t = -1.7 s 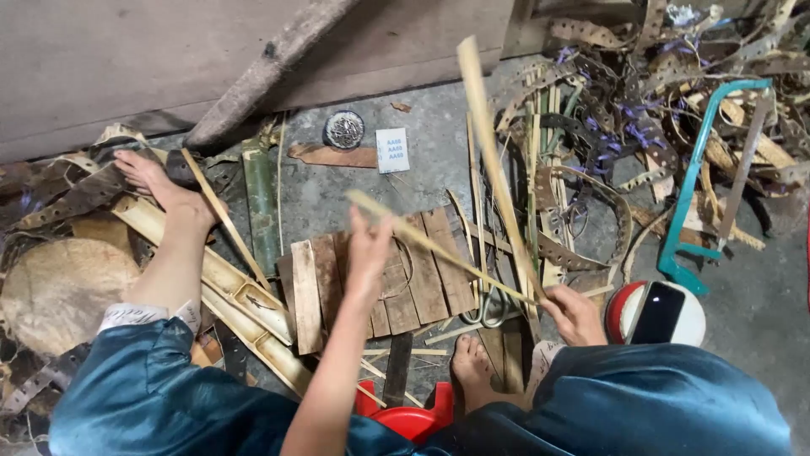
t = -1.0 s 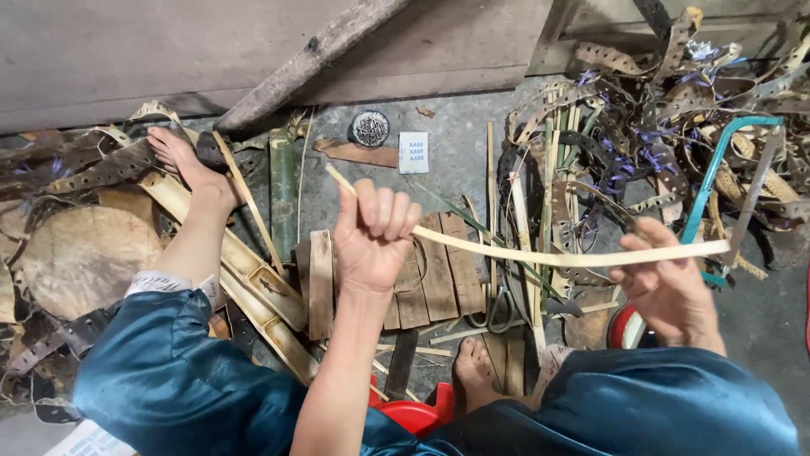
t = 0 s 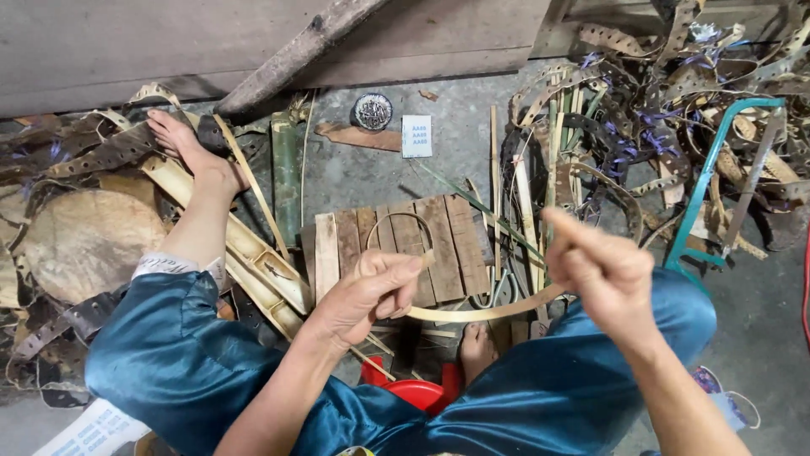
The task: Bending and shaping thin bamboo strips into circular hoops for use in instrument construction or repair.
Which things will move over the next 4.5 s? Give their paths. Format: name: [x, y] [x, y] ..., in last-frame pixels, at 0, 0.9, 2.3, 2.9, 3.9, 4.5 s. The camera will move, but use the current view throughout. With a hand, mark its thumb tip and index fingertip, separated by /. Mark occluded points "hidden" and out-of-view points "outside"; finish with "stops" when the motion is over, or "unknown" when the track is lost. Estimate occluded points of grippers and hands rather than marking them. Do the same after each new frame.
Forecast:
wide pale bamboo strip: [487, 313] [445, 333] [454, 349] [450, 420] [467, 391] [470, 372]
left hand: [422, 257]/[412, 304] [439, 286]/[426, 327] [450, 313]/[440, 349] [447, 361]/[433, 392] [408, 294]/[446, 352] [462, 296]/[454, 330]
right hand: [564, 251]/[547, 218] [483, 303]/[451, 296] [472, 323]/[452, 294] [454, 368]/[451, 358] [475, 297]/[482, 304] [475, 293]/[473, 292]

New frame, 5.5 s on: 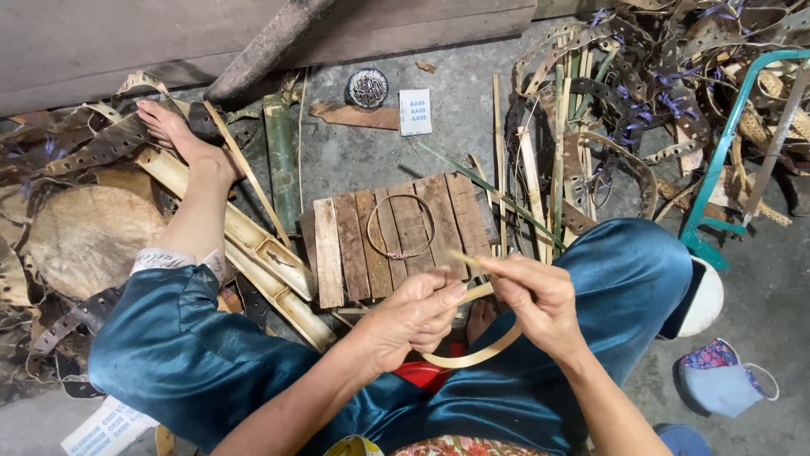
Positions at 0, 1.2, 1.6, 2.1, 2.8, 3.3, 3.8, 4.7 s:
wide pale bamboo strip: [468, 361] [484, 379] [495, 354] [490, 238] [490, 242] [500, 239] [516, 260] [462, 204]
left hand: [466, 291]/[467, 296] [462, 286]/[470, 326] [475, 312]/[476, 339] [446, 274]/[458, 295] [476, 310]/[490, 320] [476, 317]/[482, 339] [467, 356]/[479, 362] [407, 306]/[423, 313]
right hand: [495, 281]/[482, 259] [495, 304]/[479, 292] [504, 308]/[492, 281] [478, 309]/[468, 311] [478, 363]/[507, 208] [480, 305]/[463, 307] [489, 329]/[471, 353] [482, 348]/[477, 289]

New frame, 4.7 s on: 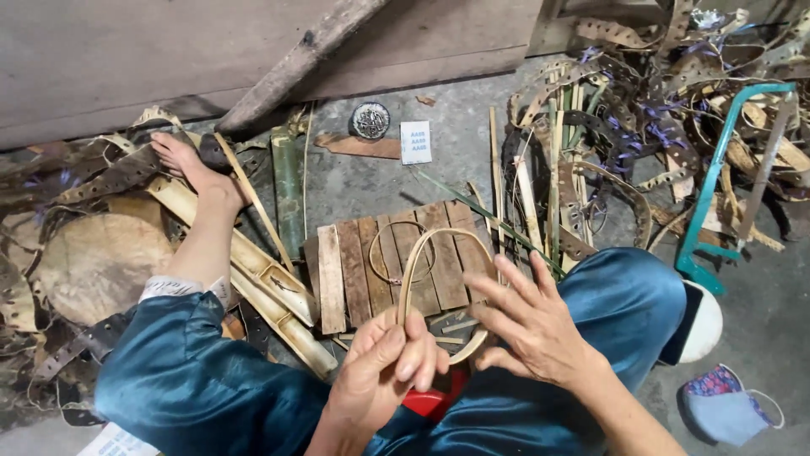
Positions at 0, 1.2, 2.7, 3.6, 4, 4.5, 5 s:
wide pale bamboo strip: [456, 232] [411, 225] [561, 173] [502, 217] stops
narrow pale bamboo strip: [254, 201] [254, 201] [245, 198] [441, 224] [449, 293] [426, 314] [468, 339]
left hand: [405, 330]/[420, 336] [470, 345]/[463, 303] [264, 224]/[270, 214] [384, 260]/[389, 251] [365, 248]/[311, 220] [271, 268]/[324, 250] [410, 281]/[420, 309]
right hand: [477, 370]/[473, 312] [454, 311]/[445, 324] [539, 220]/[529, 236] [557, 186]/[509, 173] [588, 241]/[588, 231] [589, 252]/[589, 242] [568, 273]/[582, 253]

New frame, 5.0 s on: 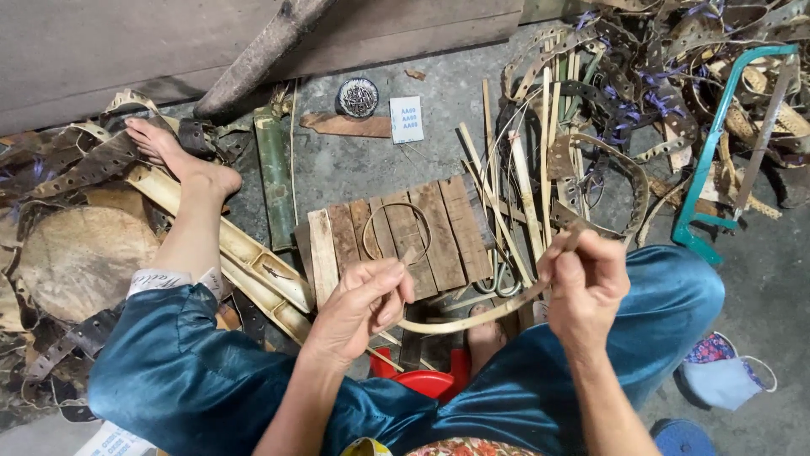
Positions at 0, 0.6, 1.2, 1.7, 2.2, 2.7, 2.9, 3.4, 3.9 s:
narrow pale bamboo strip: [462, 324] [433, 352] [437, 324] [491, 373] [509, 369] [528, 366] [528, 362] [497, 320] [517, 296]
left hand: [401, 267]/[412, 295] [449, 309]/[452, 318] [446, 350]/[450, 349] [461, 358]/[429, 391] [461, 384]/[464, 406] [467, 329]/[470, 357] [472, 332]/[470, 368] [468, 337]/[469, 366] [476, 353]/[465, 382]
right hand: [564, 252]/[578, 231] [493, 291]/[455, 303] [478, 329]/[444, 326] [504, 379]/[456, 363] [498, 386]/[461, 373] [495, 330]/[462, 297] [492, 330]/[472, 320] [483, 337]/[484, 355] [494, 347]/[495, 364]

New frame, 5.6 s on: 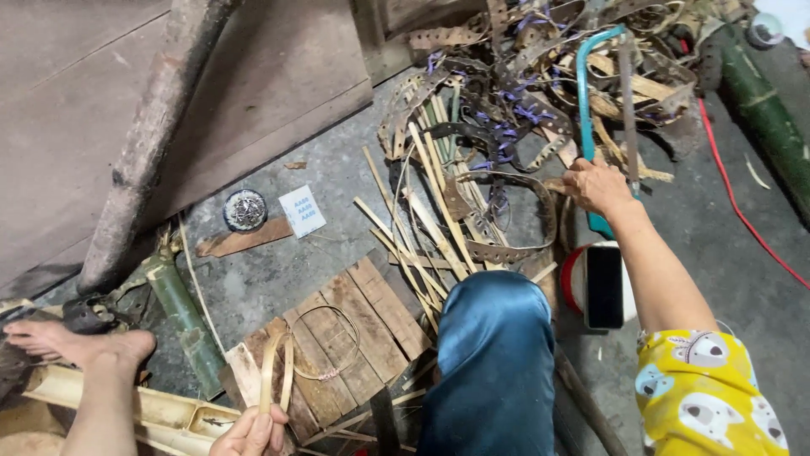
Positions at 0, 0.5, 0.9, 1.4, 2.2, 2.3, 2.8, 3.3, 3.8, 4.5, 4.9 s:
narrow pale bamboo strip: [278, 336] [226, 361] [237, 350] [247, 331] [240, 311] [251, 296] [204, 345] [133, 381] [219, 366] [270, 362] [226, 394]
thin metal wire: hidden [508, 173] hidden hidden [466, 285] [460, 285] [408, 267] hidden hidden outside [398, 410]
left hand: [269, 417]/[287, 419] [148, 351]/[45, 336] [150, 360]/[46, 338] [139, 341]/[63, 341] [136, 375]/[19, 361] [133, 377]/[22, 361] outside outside outside outside outside
right hand: [568, 186]/[570, 186] [515, 179]/[519, 173] [599, 175]/[597, 161] outside [533, 284]/[532, 225] [530, 291]/[529, 235] [495, 336]/[495, 288] [598, 206]/[614, 191] [578, 285]/[643, 253] outside/[354, 447] [398, 412]/[401, 413]

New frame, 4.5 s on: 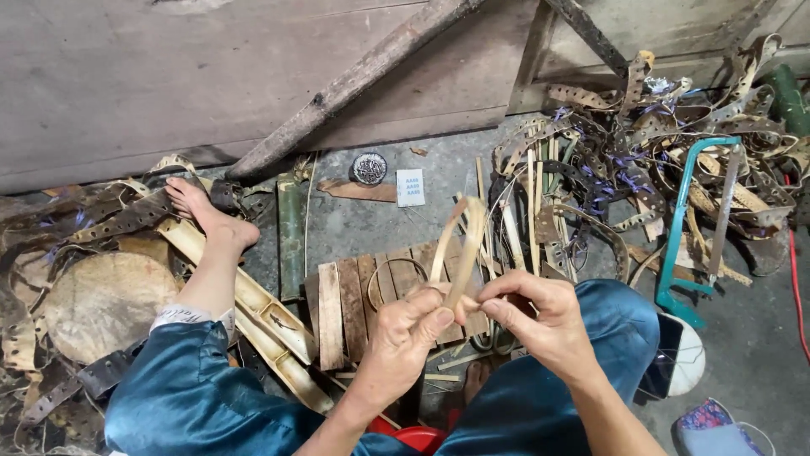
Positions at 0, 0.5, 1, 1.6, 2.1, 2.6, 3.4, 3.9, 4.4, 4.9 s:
narrow pale bamboo strip: [470, 205] [445, 207] [524, 243] [517, 240] [474, 218] [475, 253] [430, 270] [463, 303] [468, 325] [488, 327]
thin metal wire: [487, 304] [516, 297] [497, 302] [490, 306] [474, 295] [478, 294] [464, 295] [474, 298] [467, 321] [485, 327]
left hand: [456, 310]/[467, 327] [411, 301]/[428, 313] [483, 315]/[492, 335] [481, 311]/[483, 292] [465, 295]/[474, 273] [471, 300]/[481, 308] [449, 315]/[447, 333] [447, 324]/[454, 335] [466, 326]/[468, 348] [471, 317]/[477, 305]
right hand: [483, 305]/[481, 303] [517, 296]/[516, 302] [498, 294]/[497, 294] [489, 304]/[484, 303] [477, 304]/[473, 293] [505, 291]/[490, 299] [459, 312]/[452, 295] [491, 284]/[481, 280] [477, 328]/[473, 308] [491, 330]/[489, 334]

